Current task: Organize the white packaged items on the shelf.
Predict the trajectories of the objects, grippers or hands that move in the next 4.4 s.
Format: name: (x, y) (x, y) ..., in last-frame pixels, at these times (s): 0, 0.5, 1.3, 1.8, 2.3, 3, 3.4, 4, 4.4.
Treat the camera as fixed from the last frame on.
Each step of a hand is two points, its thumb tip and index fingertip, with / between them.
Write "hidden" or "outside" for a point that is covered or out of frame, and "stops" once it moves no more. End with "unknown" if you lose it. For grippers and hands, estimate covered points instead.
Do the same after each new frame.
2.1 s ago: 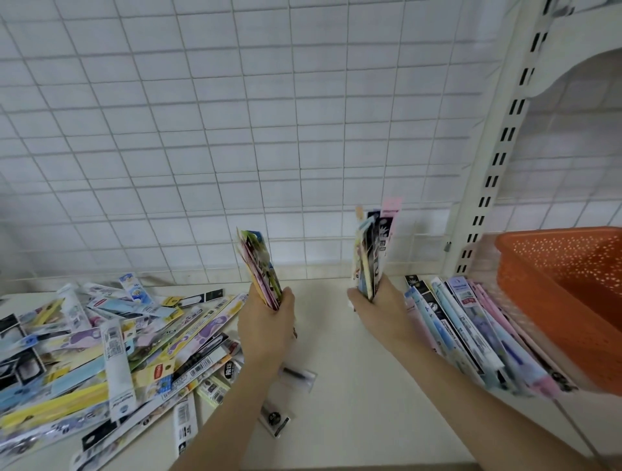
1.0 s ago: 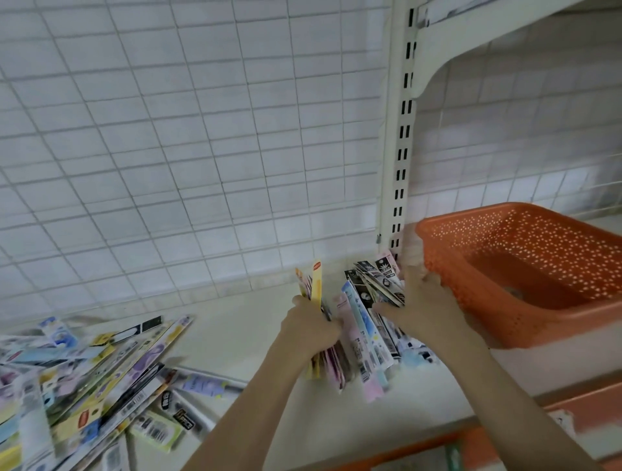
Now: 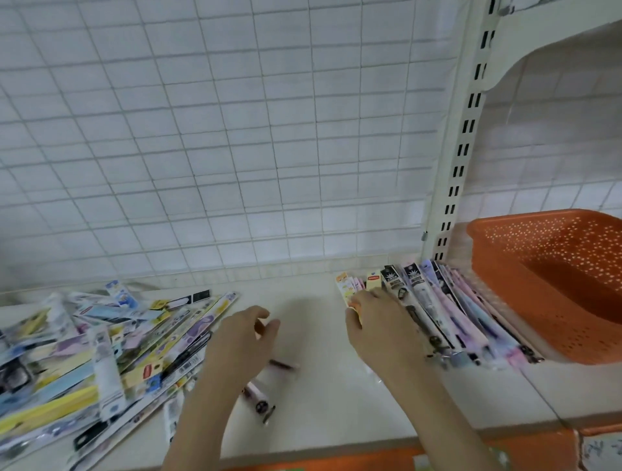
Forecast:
bunch of yellow and pink refill packets: (362, 296) (370, 318) stops
bunch of yellow, blue and black refill packets: hidden hidden (65, 402) (94, 388) (75, 363) (29, 370) (42, 403) outside outside
bunch of white and orange refill packets: hidden hidden hidden (230, 313) (213, 309) (179, 338) (167, 329) (166, 319) (155, 328)
left hand: (276, 313)/(270, 309) (50, 365)/(53, 374) (25, 375)/(33, 378) (60, 366)/(62, 359) (60, 366)/(55, 375) (31, 378)/outside (64, 417)/(34, 426) (4, 373)/outside (11, 376)/outside
right hand: (349, 302)/(350, 295) (221, 335)/(223, 334) (169, 375)/(171, 376) (242, 334)/(247, 323) (215, 320)/(231, 325) (182, 343)/(184, 334) (144, 337)/(162, 316) (158, 334)/(161, 324) (148, 333)/(152, 355)

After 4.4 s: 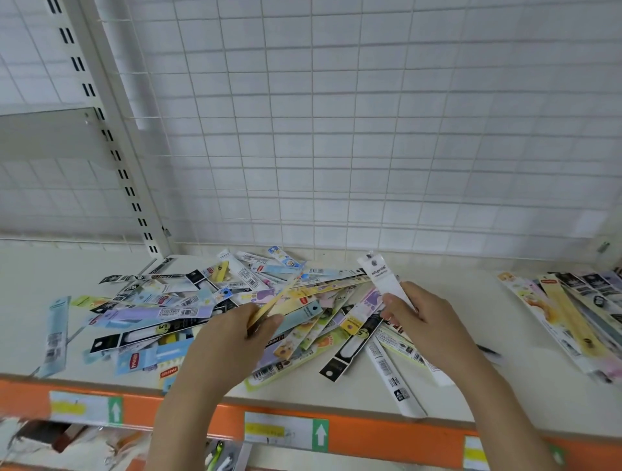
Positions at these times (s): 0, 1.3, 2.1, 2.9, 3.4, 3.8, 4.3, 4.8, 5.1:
bunch of yellow, blue and black refill packets: (264, 309) (260, 306) (284, 296) (345, 304) (367, 313) (343, 301) (283, 294) (258, 285) (254, 282)
bunch of white and orange refill packets: (394, 291) (410, 280) (433, 273) (464, 274) (473, 263) (441, 257) (392, 272) (372, 287) (363, 298)
left hand: (280, 310)/(255, 338) (268, 302)/(255, 332) (280, 294)/(280, 308) (349, 308)/(342, 321) (365, 324)/(359, 332) (342, 299)/(330, 326) (290, 297)/(280, 325) (264, 296)/(251, 273) (269, 288)/(259, 297)
right hand: (386, 295)/(392, 315) (406, 270)/(418, 288) (432, 275)/(450, 295) (454, 282)/(465, 266) (469, 266)/(470, 288) (443, 267)/(428, 245) (392, 273)/(397, 288) (379, 298)/(365, 278) (366, 297)/(352, 295)

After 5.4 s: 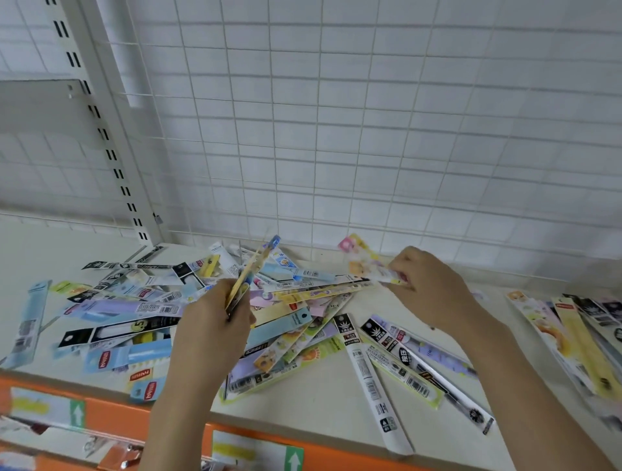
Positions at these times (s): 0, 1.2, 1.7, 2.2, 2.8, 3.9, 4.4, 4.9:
bunch of yellow, blue and black refill packets: (243, 284) (337, 320) (361, 317) (362, 320) (303, 304) (249, 285) (309, 293) (337, 316)
bunch of white and orange refill packets: (377, 270) (437, 321) (451, 300) (452, 303) (425, 310) (407, 315) (450, 324) (457, 325)
left hand: (244, 286)/(250, 307) (342, 322)/(329, 344) (399, 337)/(347, 333) (378, 353)/(357, 352) (309, 297)/(314, 332) (261, 285)/(269, 296) (317, 303)/(303, 328) (335, 334)/(322, 338)
right hand: (382, 278)/(390, 284) (454, 337)/(457, 334) (467, 320)/(463, 309) (450, 316)/(462, 319) (414, 317)/(427, 321) (408, 335)/(422, 332) (459, 337)/(468, 346) (459, 334)/(472, 345)

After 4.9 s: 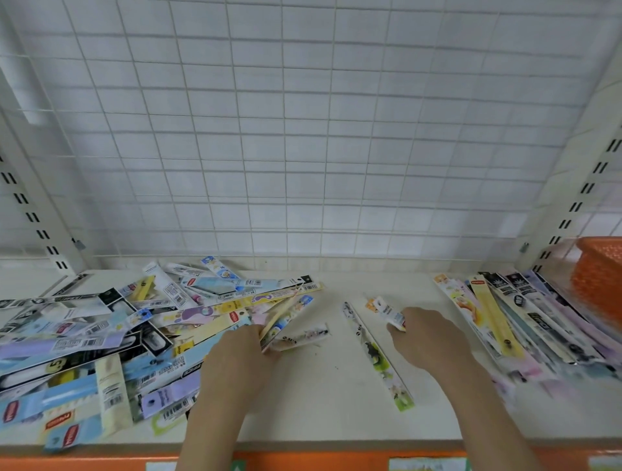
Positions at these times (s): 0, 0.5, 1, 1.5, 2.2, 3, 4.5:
bunch of yellow, blue and black refill packets: (277, 320) (252, 300) (205, 291) (126, 294) (97, 289) (166, 266) (238, 255)
bunch of white and orange refill packets: (389, 313) (361, 317) (342, 296) (290, 281) (268, 277) (298, 272) (380, 277)
left hand: (276, 339)/(264, 345) (271, 317)/(253, 333) (214, 310)/(182, 248) (140, 315)/(129, 308) (109, 295)/(103, 330) (170, 276)/(162, 302) (233, 282)/(221, 283)
right hand: (391, 320)/(403, 329) (357, 339)/(375, 339) (354, 308)/(353, 305) (279, 293)/(295, 304) (271, 287)/(272, 282) (294, 273)/(311, 281) (353, 277)/(367, 266)

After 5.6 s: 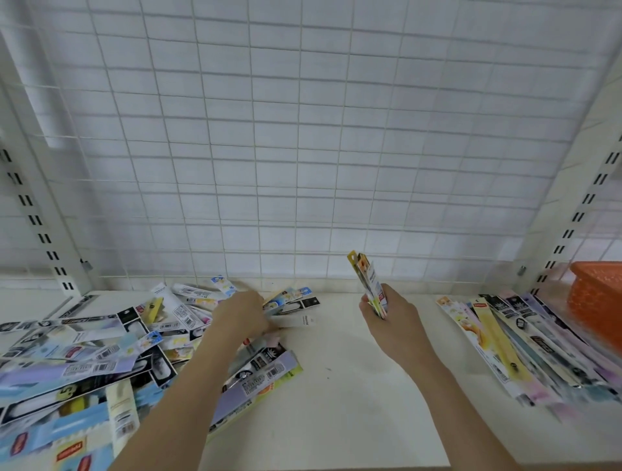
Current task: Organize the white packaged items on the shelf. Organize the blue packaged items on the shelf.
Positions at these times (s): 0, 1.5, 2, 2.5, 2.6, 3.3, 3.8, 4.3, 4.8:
bunch of yellow, blue and black refill packets: (279, 304) (335, 304) (460, 321) (462, 324) (461, 325) (444, 349) stops
bunch of white and orange refill packets: (371, 286) (424, 278) (545, 299) (545, 318) (546, 320) (548, 330) (548, 330) hidden hidden
lavender refill packet: (253, 386) (253, 386) (253, 386) (253, 386) (253, 386) (253, 386) (253, 386) (253, 386) (226, 419)
left hand: (271, 325)/(257, 317) (359, 320)/(359, 340) (488, 333)/(476, 336) (480, 340)/(485, 349) (488, 329)/(471, 341) (451, 330)/(454, 337) (331, 330)/(319, 320) (175, 347)/(179, 347) (162, 373)/(167, 365)
right hand: (365, 300)/(370, 311) (430, 307)/(451, 323) (544, 336)/(541, 312) (544, 313)/(542, 310) (546, 311)/(538, 310) (499, 305)/(483, 299) (386, 330)/(377, 326) (276, 359)/(274, 361) (264, 403)/(249, 388)

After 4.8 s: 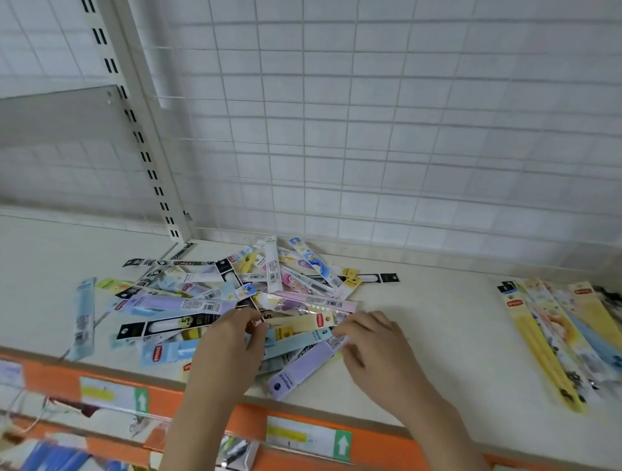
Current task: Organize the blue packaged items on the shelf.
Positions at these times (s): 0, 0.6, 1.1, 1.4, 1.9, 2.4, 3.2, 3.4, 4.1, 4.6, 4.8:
light blue refill packets: (292, 343) (290, 341) (284, 277) (237, 226) (275, 243) (263, 222) (240, 214) (263, 227) (310, 297) (317, 296) (290, 272)
lavender refill packet: (308, 365) (376, 311) (366, 278) (353, 274) (364, 270) (343, 251) (321, 245) (354, 230) (404, 286) (390, 291) (383, 282)
left hand: (259, 318)/(262, 312) (271, 341)/(273, 325) (260, 280)/(261, 298) (230, 230)/(236, 240) (287, 251)/(261, 251) (262, 233)/(252, 242) (238, 219)/(239, 239) (258, 230)/(253, 253) (298, 307)/(292, 316) (301, 307)/(301, 319) (288, 279)/(285, 298)
right hand: (345, 359)/(332, 343) (392, 331)/(387, 331) (369, 297)/(372, 298) (364, 294)/(362, 288) (371, 288)/(368, 285) (344, 256)/(344, 257) (324, 252)/(332, 258) (356, 240)/(367, 235) (410, 298)/(412, 310) (400, 304)/(409, 319) (391, 295)/(403, 309)

